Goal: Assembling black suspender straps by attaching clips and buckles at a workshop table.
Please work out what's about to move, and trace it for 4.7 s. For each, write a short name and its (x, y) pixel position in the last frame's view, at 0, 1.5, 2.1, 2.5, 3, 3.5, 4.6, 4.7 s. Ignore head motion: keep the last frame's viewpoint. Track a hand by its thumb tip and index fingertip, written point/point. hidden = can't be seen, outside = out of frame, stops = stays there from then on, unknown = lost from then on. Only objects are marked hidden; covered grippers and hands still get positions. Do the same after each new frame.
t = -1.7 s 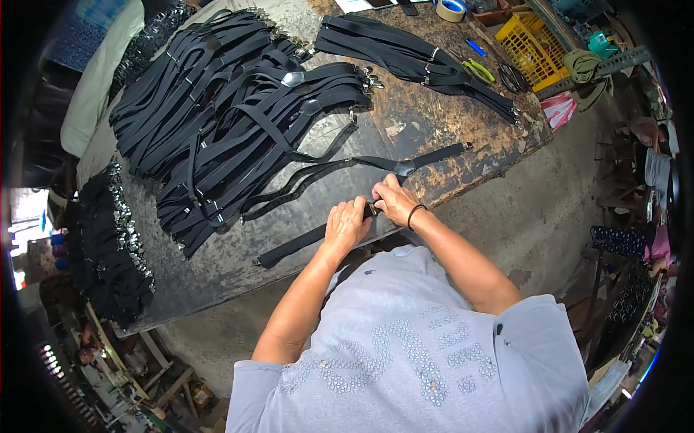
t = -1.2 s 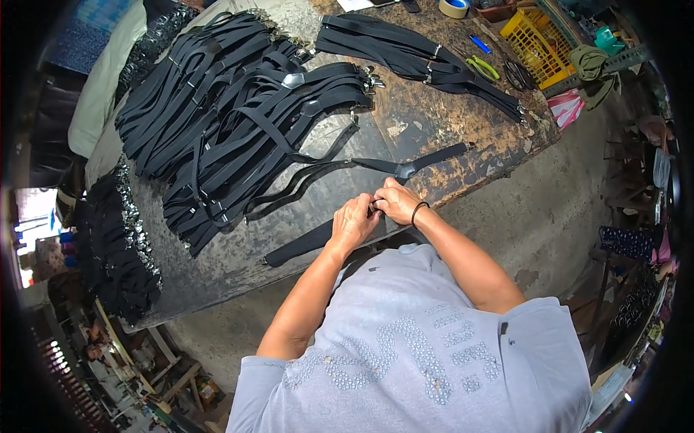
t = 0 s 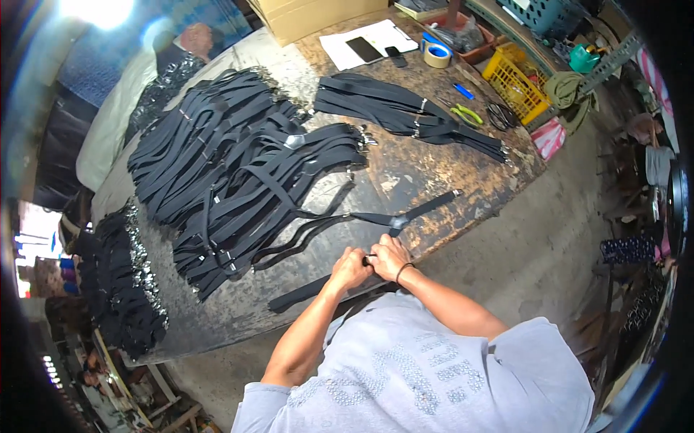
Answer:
black suspenders with metal clips: (377, 238) (384, 222) (500, 188) (540, 151) (551, 133) (559, 127) stops
left hand: (372, 266)/(364, 257) (389, 214)/(387, 223) (504, 158)/(503, 156) (539, 133)/(539, 129) (549, 115)/(550, 114) stops
right hand: (372, 258)/(376, 254) (398, 202)/(400, 190) (549, 141)/(554, 137) (555, 117)/(560, 112) (566, 115)/(564, 111) (560, 110)/(558, 102) (561, 104)/(562, 101) (560, 110)/(561, 107)

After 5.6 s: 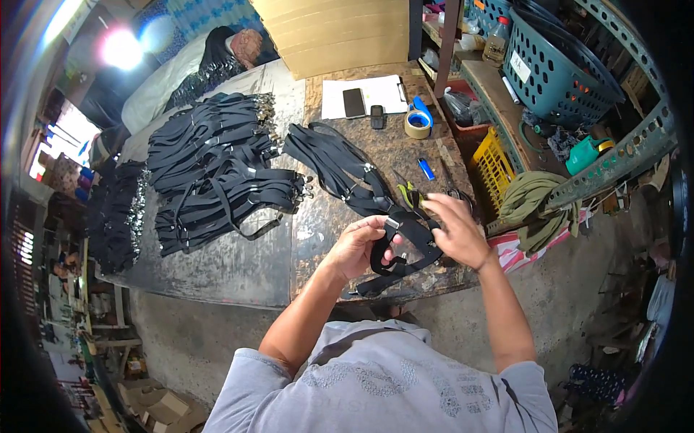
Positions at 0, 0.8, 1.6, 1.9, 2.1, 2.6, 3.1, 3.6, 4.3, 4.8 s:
black suspenders with metal clips: (406, 240) (334, 243) (249, 348) (249, 360) (232, 357) (269, 323) (321, 223) (351, 183) stops
left hand: (381, 231)/(394, 223) (319, 250)/(326, 242) (176, 359)/(199, 319) (177, 367)/(227, 320) (216, 385)/(286, 367) (234, 324)/(246, 320) (246, 183)/(249, 186) (293, 135)/(284, 132) (262, 144)/(264, 123) (231, 264)/(231, 252)
right hand: (438, 229)/(429, 204) (312, 253)/(344, 213) (129, 277)/(133, 238) (156, 297)/(167, 266) (172, 307)/(177, 302) (358, 316)/(415, 365) (443, 285)/(457, 297) (431, 228)/(441, 243) (459, 248)/(462, 243) (418, 205)/(425, 201)

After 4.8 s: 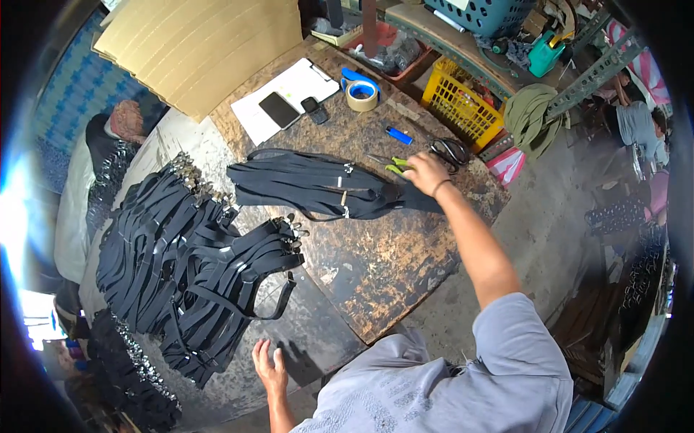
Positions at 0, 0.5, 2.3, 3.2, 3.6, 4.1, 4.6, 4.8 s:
black suspenders with metal clips: (211, 298) (211, 298) (185, 302) (306, 341) (302, 334) (291, 331) (290, 350) (289, 347)
green-handled pliers: (397, 166) (390, 149) (396, 165) stops
left hand: (276, 352)/(266, 342) (279, 372)/(270, 366) (142, 409)/(136, 397) (237, 389)/(225, 388) (229, 385)/(220, 384) (213, 394)/(206, 380) (251, 392)/(241, 383) (258, 388)/(248, 380)
right hand: (407, 173)/(410, 166) (389, 155)/(392, 148) (402, 41)/(398, 30) (381, 291)/(393, 283) (384, 275)/(394, 265) (398, 272)/(378, 268) (370, 302)/(363, 297) (302, 357)/(301, 353)

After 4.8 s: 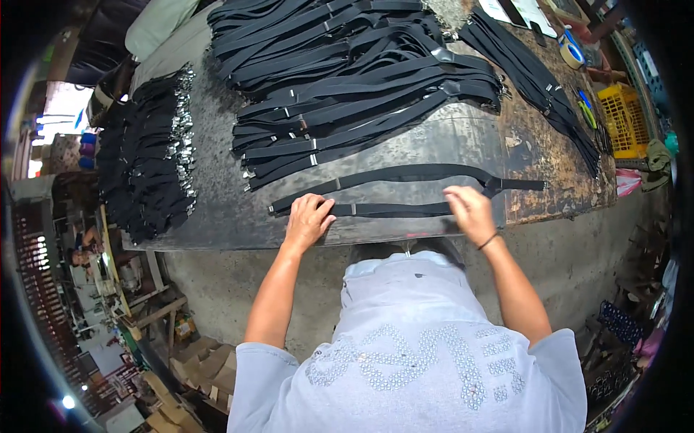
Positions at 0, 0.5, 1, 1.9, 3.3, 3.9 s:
black suspenders with metal clips: (401, 192) (396, 190) (390, 190) (399, 188) (423, 184) (427, 184)
left hand: (333, 218)/(332, 201) (342, 223)/(338, 209) (359, 217)/(357, 210) (355, 218)/(352, 205) (402, 205)/(390, 207) (402, 210)/(390, 202)
right hand: (452, 196)/(449, 192) (363, 210)/(366, 204) (366, 210)/(373, 206) (366, 217)/(365, 204) (431, 210)/(432, 199) (445, 208)/(446, 195)

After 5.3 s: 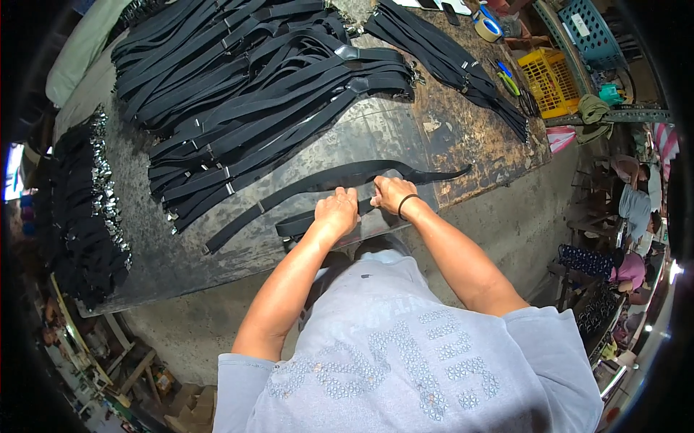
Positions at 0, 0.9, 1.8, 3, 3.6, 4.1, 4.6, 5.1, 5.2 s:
black suspenders with metal clips: (338, 193) (340, 197) (330, 196) (308, 211) (307, 208) (327, 203) (317, 197) (309, 201) (310, 201)
left hand: (357, 216)/(347, 197) (319, 240)/(308, 223) (284, 253)/(277, 248) (240, 291)/(241, 262) (218, 268)/(219, 263) (252, 240)/(248, 230) (264, 214)/(263, 205) (270, 210)/(270, 198) (271, 213)/(271, 198)
right hand: (373, 200)/(381, 191) (374, 194)/(369, 189) (381, 194)/(386, 194) (374, 164)/(395, 147) (378, 164)/(402, 147) (401, 157)/(419, 145) (306, 196)/(301, 186) (280, 204)/(274, 191) (279, 204)/(275, 193)

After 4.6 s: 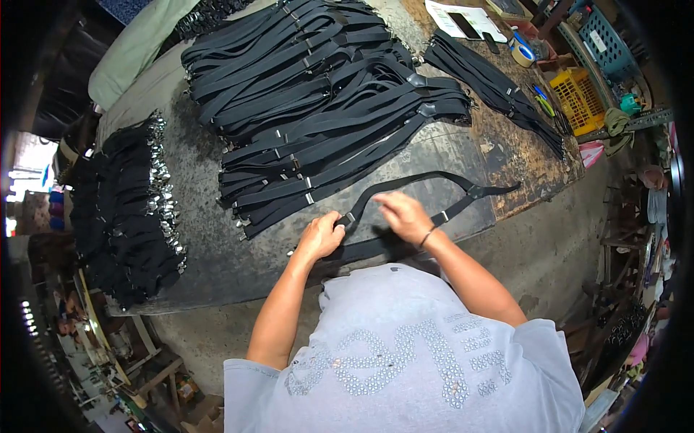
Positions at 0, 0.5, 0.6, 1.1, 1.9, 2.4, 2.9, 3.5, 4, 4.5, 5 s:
black suspenders with metal clips: (390, 211) (388, 212) (389, 212) (391, 212) (399, 207) (395, 204) (406, 195) (414, 191) (428, 195) stops
left hand: (340, 225)/(337, 217) (353, 219)/(349, 209) (354, 222)/(350, 209) (353, 221)/(349, 201) (323, 211)/(321, 195) (354, 199)/(352, 164) (389, 183)/(389, 169) (400, 188)/(398, 162) (420, 186)/(421, 172) stops
right hand: (385, 208)/(380, 199) (360, 215)/(355, 203) (360, 214)/(356, 204) (371, 212)/(362, 190) (374, 199)/(373, 186) (400, 186)/(400, 172) (405, 183)/(404, 171) (429, 185)/(428, 171) (476, 186)/(478, 176) (479, 193)/(483, 186) (440, 177)/(444, 177)

